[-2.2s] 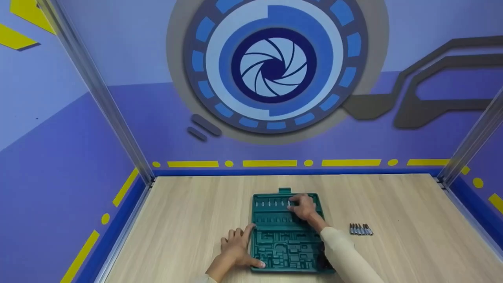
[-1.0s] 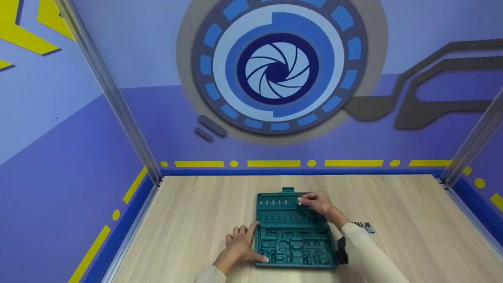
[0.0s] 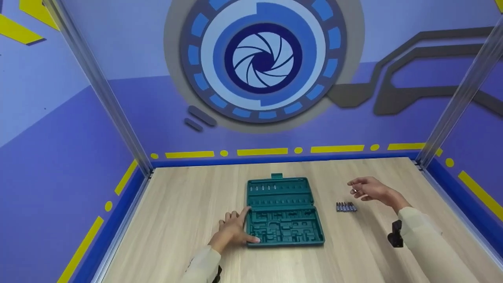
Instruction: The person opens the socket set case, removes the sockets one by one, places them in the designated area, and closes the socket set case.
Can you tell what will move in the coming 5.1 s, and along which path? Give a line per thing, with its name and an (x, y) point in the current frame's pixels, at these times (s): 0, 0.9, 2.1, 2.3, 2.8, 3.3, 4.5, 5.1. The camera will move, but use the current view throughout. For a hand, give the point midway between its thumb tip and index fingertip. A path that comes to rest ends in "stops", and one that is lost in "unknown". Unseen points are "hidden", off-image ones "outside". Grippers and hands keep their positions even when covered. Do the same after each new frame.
small chrome bit socket: (354, 190) (358, 204) stops
small chrome bit socket: (275, 187) (275, 187) (275, 187) (275, 187) (275, 187) (275, 187) (273, 187) (296, 175)
right hand: (352, 188) (362, 207) (363, 209) (362, 205) (320, 197) (284, 192) (275, 188) (297, 172)

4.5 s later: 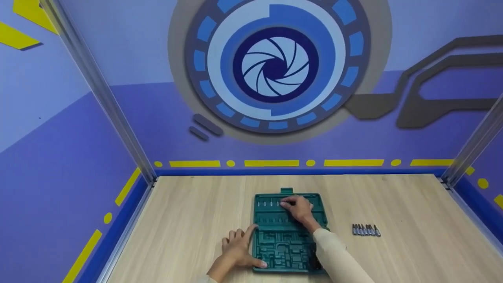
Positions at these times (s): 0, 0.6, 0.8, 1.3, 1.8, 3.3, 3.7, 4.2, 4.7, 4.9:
small chrome bit socket: (282, 204) (308, 192) (329, 193) (378, 205) (391, 218) (379, 232) stops
right hand: (284, 204) (309, 189) (330, 190) (379, 206) (392, 222) (384, 235) (387, 233) (360, 213) (308, 206) (288, 206)

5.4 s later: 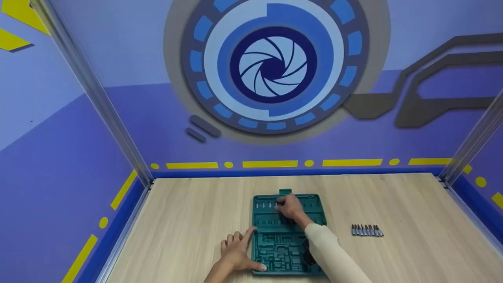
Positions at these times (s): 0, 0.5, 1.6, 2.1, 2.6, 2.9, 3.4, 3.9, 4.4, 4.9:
small chrome bit socket: (277, 205) (276, 205) (306, 195) (337, 198) (360, 211) (375, 212) (383, 220) (383, 232) stops
right hand: (279, 206) (279, 207) (308, 197) (339, 199) (361, 209) (375, 212) (385, 221) (386, 231) stops

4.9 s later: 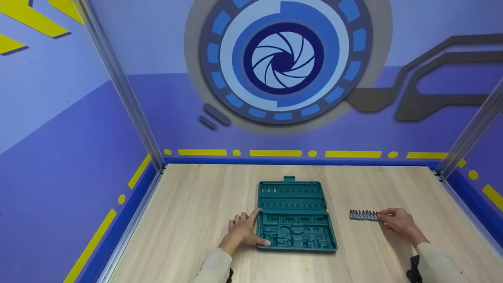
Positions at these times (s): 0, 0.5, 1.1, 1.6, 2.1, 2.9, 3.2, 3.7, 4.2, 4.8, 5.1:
small chrome bit socket: (275, 190) (275, 190) (275, 190) (275, 190) (274, 190) (275, 189) (274, 190) (278, 189) (321, 189) (369, 197) (385, 203)
right hand: (382, 218) (384, 212) (336, 196) (294, 191) (277, 192) (276, 192) (277, 191) (280, 192) (322, 190) (368, 200) (385, 205)

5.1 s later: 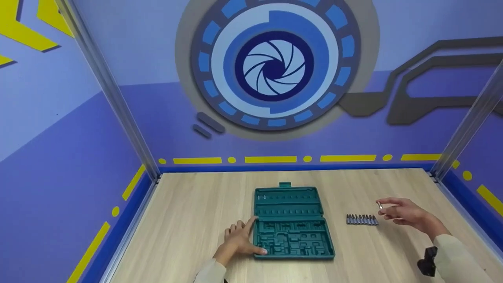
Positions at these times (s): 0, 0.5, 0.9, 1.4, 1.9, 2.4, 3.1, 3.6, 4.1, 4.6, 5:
small chrome bit socket: (380, 207) (386, 216) (383, 222) stops
small chrome bit socket: (264, 197) (264, 197) (264, 197) (264, 197) (264, 197) (264, 197) (264, 197) (265, 197) (264, 195) (268, 192) (301, 200)
right hand: (381, 209) (391, 220) (387, 225) (383, 225) (386, 226) (369, 210) (296, 195) (267, 198) (266, 198) (270, 195) (303, 200)

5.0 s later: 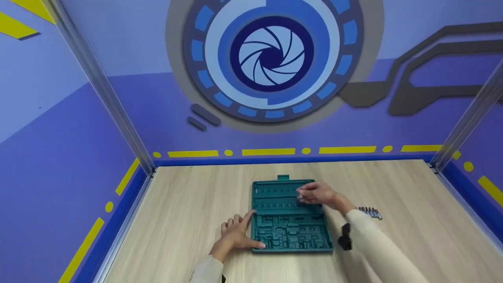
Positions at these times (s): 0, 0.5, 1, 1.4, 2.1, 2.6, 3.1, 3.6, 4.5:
small chrome bit socket: (299, 194) (371, 205) (397, 214) (389, 219) (384, 215) stops
right hand: (302, 194) (370, 203) (397, 213) (392, 220) (387, 216) (386, 212) (391, 214) (364, 204) (266, 191)

